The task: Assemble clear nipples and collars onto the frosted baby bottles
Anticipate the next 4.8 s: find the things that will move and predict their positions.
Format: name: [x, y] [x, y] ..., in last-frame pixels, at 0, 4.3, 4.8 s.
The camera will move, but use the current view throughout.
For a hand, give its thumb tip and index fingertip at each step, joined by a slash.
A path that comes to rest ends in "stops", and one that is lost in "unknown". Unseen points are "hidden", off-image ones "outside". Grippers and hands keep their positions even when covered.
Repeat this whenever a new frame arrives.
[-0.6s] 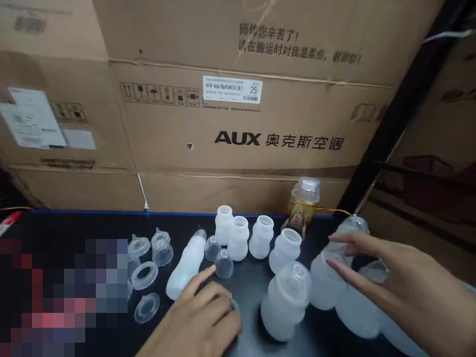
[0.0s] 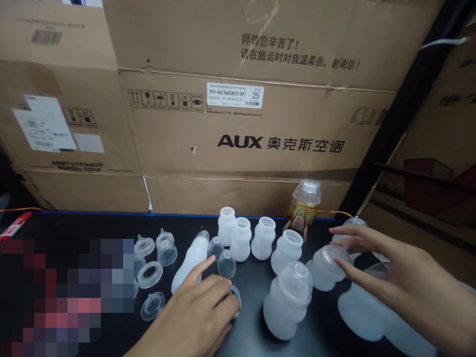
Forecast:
clear dome bottle cap: [226, 264] [180, 341] hidden
left hand: [221, 310]/[234, 317] outside/[150, 353] unknown

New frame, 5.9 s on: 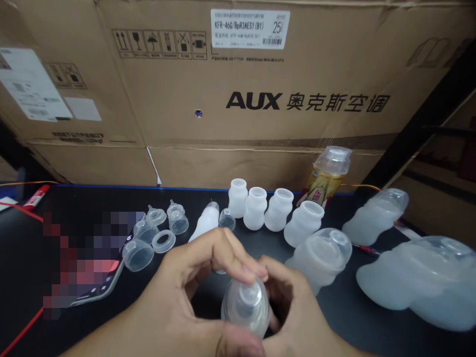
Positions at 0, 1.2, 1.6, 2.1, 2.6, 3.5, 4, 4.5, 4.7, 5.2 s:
frosted baby bottle: [245, 322] [248, 308] [248, 321] [259, 318] [253, 326] [254, 335] [251, 332] [248, 330] [248, 330] [250, 306]
clear dome bottle cap: [246, 304] [248, 294] [248, 305] [260, 300] [259, 321] [257, 321] [255, 321] [251, 316] [251, 321] [252, 288]
clear bottle nipple: hidden hidden hidden hidden hidden hidden hidden [249, 314] [249, 317] [251, 289]
left hand: outside/[247, 293] outside/[280, 281] outside/[278, 292] outside/[288, 292] outside/[294, 310] unknown
right hand: outside/[253, 300] [226, 350]/[256, 286] outside/[239, 292] outside/[263, 296] outside/[224, 288] outside/[244, 323] unknown

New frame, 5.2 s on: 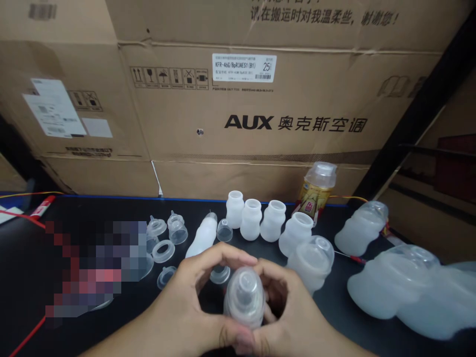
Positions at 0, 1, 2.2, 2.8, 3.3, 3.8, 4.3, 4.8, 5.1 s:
frosted baby bottle: [245, 311] [241, 314] [242, 319] [252, 347] [258, 336] [259, 326] [278, 323] [263, 319] [257, 325]
clear dome bottle cap: [245, 292] [241, 291] [246, 296] [237, 328] [235, 301] [205, 238] [238, 304] [228, 298] [228, 298]
clear bottle nipple: [245, 294] [242, 294] [247, 299] [239, 332] [243, 308] [249, 292] [285, 284] [257, 289] [238, 273]
left hand: [264, 354]/[252, 267] outside/[269, 271] outside/[262, 273] outside/[246, 315] outside/[255, 284] [224, 246]/[215, 217] [244, 330]/[257, 294] [245, 307]/[254, 251] [246, 284]/[249, 265]
right hand: outside/[243, 293] outside/[236, 303] outside/[247, 319] outside/[268, 328] outside/[271, 318] outside/[273, 311] [258, 335]/[290, 307] [240, 355]/[276, 312] outside/[268, 312]

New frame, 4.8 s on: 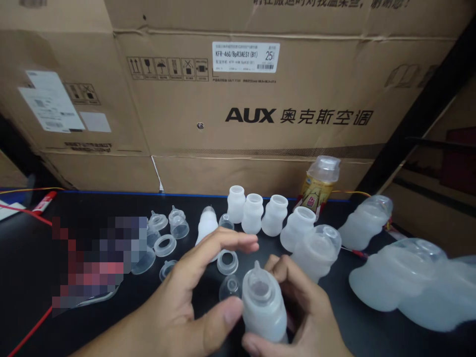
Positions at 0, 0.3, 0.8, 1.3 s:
frosted baby bottle: [265, 311] [260, 317] [261, 316] [260, 324]
clear bottle nipple: [259, 283] [240, 266] [249, 287] [250, 296]
left hand: [247, 299]/[257, 245] [249, 277]/[251, 258] [267, 315]/[268, 282] [268, 319]/[273, 282]
right hand: [242, 346]/[279, 305] [235, 350]/[270, 304] [236, 352]/[270, 307] [235, 355]/[270, 310]

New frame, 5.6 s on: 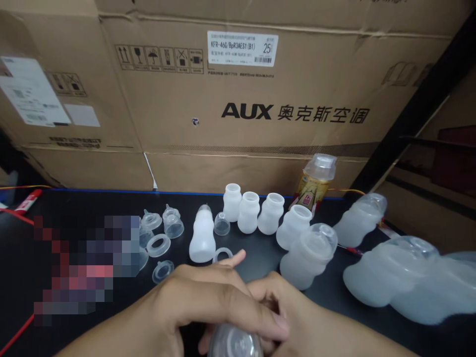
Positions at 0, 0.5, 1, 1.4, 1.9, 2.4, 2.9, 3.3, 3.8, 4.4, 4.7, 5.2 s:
frosted baby bottle: [235, 350] [241, 336] [239, 349] [236, 336] [238, 324] [244, 345] [237, 323] [235, 322] [230, 314] [236, 321] [239, 324] [250, 319]
clear dome bottle cap: [236, 343] [241, 317] [239, 319] [238, 320] [240, 306] [242, 316] [239, 294] [238, 294] [230, 287] [236, 306] [234, 308] [241, 290]
clear bottle nipple: hidden [241, 318] [240, 320] [238, 322] [241, 308] [243, 318] [239, 295] [238, 295] [230, 289] [236, 310] [234, 309] [242, 292]
left hand: outside/[287, 336] outside/[273, 290] unknown
right hand: outside/[260, 349] outside/[242, 316] outside/[242, 338] outside/[240, 339] outside/[235, 300] outside/[235, 337] outside/[237, 295] outside/[222, 296] outside/[221, 286] unknown

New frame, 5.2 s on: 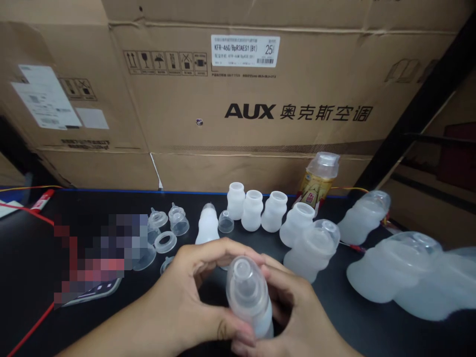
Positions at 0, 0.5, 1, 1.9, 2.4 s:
frosted baby bottle: [254, 311] [250, 320] [243, 309] [243, 309] [241, 300]
clear dome bottle cap: [245, 283] [242, 299] [242, 273] [243, 284] [241, 276]
clear bottle nipple: [246, 286] [243, 302] [243, 277] [242, 287] [241, 280]
left hand: [257, 353]/[260, 266] outside/[237, 282] [264, 326]/[260, 259] [253, 348]/[252, 266] [253, 334]/[255, 264]
right hand: outside/[238, 303] [224, 331]/[264, 308] outside/[226, 291] outside/[230, 293] outside/[235, 284]

